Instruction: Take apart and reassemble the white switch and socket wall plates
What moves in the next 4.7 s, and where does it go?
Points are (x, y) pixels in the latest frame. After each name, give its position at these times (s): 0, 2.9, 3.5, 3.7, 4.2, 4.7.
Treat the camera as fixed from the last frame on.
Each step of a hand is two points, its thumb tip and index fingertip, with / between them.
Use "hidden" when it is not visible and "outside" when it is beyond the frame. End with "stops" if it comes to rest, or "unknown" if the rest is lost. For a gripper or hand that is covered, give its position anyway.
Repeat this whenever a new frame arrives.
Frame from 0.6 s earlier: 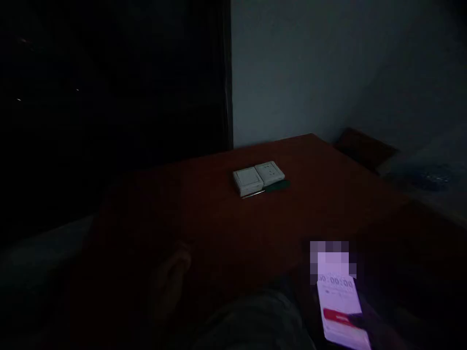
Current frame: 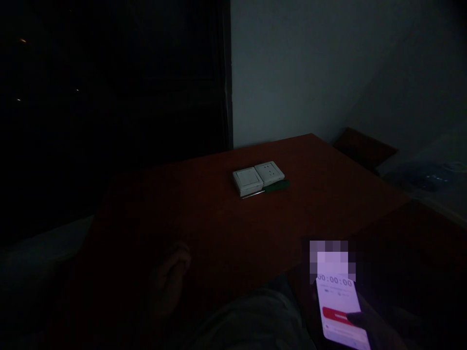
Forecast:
smartphone with lit screen: (339, 299) (325, 284) hidden hidden hidden hidden
left hand: (183, 259)/(186, 271) (177, 261)/(181, 272) (173, 264)/(177, 278) (170, 267)/(172, 283) (174, 270)/(177, 286) (190, 249)/(198, 257)
right hand: (348, 306)/(330, 291) (329, 298)/(324, 279) (321, 253)/(317, 246) (314, 229)/(313, 224) (305, 227)/(305, 218) (304, 228)/(297, 222)

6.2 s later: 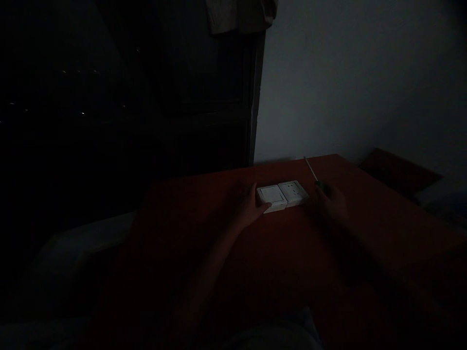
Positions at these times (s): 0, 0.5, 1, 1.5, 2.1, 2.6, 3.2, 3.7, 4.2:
green-handled screwdriver: hidden (287, 191) (275, 209) (287, 279) (278, 275) (275, 276) (283, 268) (283, 269) (288, 264)
white switch base with dark inner plate: (271, 198) (257, 207) (233, 232) (236, 230) (235, 231) (236, 230) (234, 238) (234, 238) (239, 239)
white socket wall plate: (293, 193) (279, 201) (260, 220) stops
white square trim frame: hidden hidden hidden hidden hidden (236, 228) (201, 214) (211, 211) (210, 210)
left hand: (268, 205)/(258, 184) (256, 220)/(251, 197) (230, 249)/(223, 218) (236, 246)/(231, 216) (236, 247)/(232, 216) (238, 246)/(233, 216) (207, 223)/(200, 201) (214, 220)/(218, 203) (237, 249)/(237, 224)

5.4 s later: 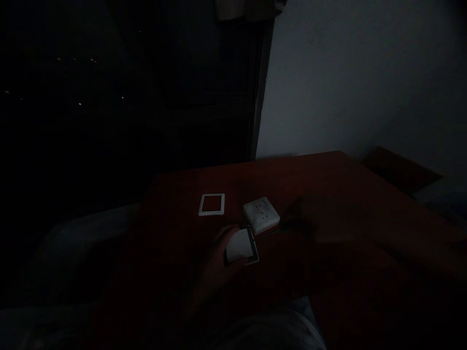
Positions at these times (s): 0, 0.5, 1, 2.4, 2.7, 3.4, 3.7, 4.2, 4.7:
green-handled screwdriver: (285, 226) (290, 237) (287, 235) (293, 243) (292, 244) (279, 234) (274, 230) (279, 235) (293, 249)
white switch rocker: (245, 242) (245, 242) (247, 242) (217, 204) stops
left hand: (243, 258)/(240, 229) (242, 257)/(240, 229) (244, 256)/(243, 228) (224, 210)/(215, 201) (224, 219)/(219, 203) (234, 261)/(235, 233) stops
right hand: (294, 231)/(286, 234) (294, 234)/(290, 239) (295, 235)/(290, 240) (299, 244)/(301, 256) (300, 248)/(292, 247) unknown

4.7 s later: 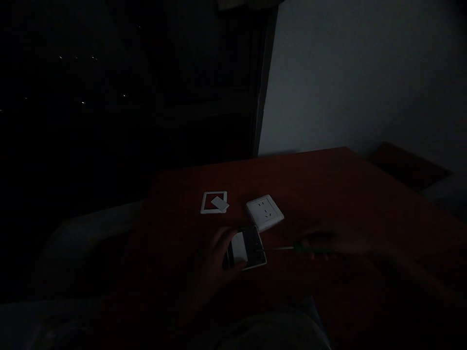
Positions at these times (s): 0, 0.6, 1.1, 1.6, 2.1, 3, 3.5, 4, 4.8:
green-handled screwdriver: (298, 249) (286, 243) (285, 245) (291, 251) (292, 254) (297, 256) (302, 249) (300, 221) (277, 218)
white switch rocker: (239, 248) (239, 246) (238, 247) (231, 234) (211, 199) stops
left hand: (239, 261)/(238, 232) (239, 260)/(238, 232) (239, 260)/(238, 232) (230, 244)/(229, 221) (212, 209)/(216, 192) (244, 265)/(239, 228) (245, 263)/(240, 229) (246, 258)/(242, 225) (248, 257)/(243, 225)
right hand: (304, 242)/(301, 251) (293, 243)/(298, 255) (288, 241)/(293, 253) (296, 246)/(298, 260) (299, 252)/(300, 268) (303, 259)/(304, 271) (320, 263)/(302, 247) (312, 216)/(314, 206) (280, 215)/(280, 202)

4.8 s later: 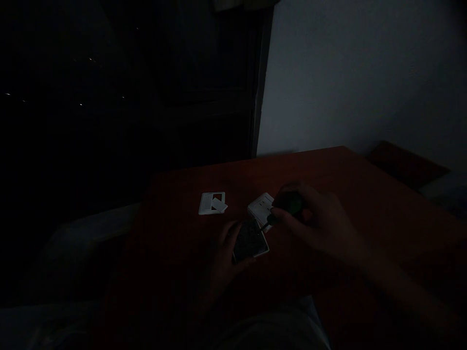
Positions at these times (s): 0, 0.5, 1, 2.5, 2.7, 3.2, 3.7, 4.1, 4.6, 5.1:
green-handled screwdriver: (276, 216) (276, 215) (268, 213) (268, 213) (265, 213) (266, 213) stops
right hand: (279, 213)/(279, 200) (273, 211)/(280, 201) (271, 211)/(261, 192) (261, 199)/(271, 190) (266, 211)/(255, 199) (267, 212)/(253, 190) (268, 213)/(264, 196) (270, 204)/(268, 192) (269, 207)/(266, 197) (277, 208)/(264, 190)

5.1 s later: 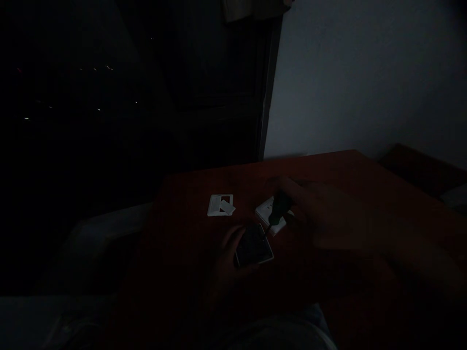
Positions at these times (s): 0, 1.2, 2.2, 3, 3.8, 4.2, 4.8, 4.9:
green-handled screwdriver: (276, 216) (280, 217) (280, 215) (310, 217) (316, 228) (318, 229) (309, 231) (298, 230)
white switch base with dark inner plate: (254, 246) (255, 246) (254, 246) (264, 253) stops
left hand: (254, 264)/(247, 229) (253, 263)/(246, 229) (254, 261)/(246, 229) (262, 241)/(266, 242) (262, 233)/(266, 237) (262, 230)/(264, 236) (194, 245)/(200, 246) (191, 247)/(199, 244)
right hand: (284, 214)/(272, 195) (285, 208)/(282, 195) (287, 211)/(274, 189) (328, 206)/(328, 197) (330, 220)/(329, 210) (330, 220)/(328, 211) (326, 217)/(326, 211) (314, 216)/(314, 210)

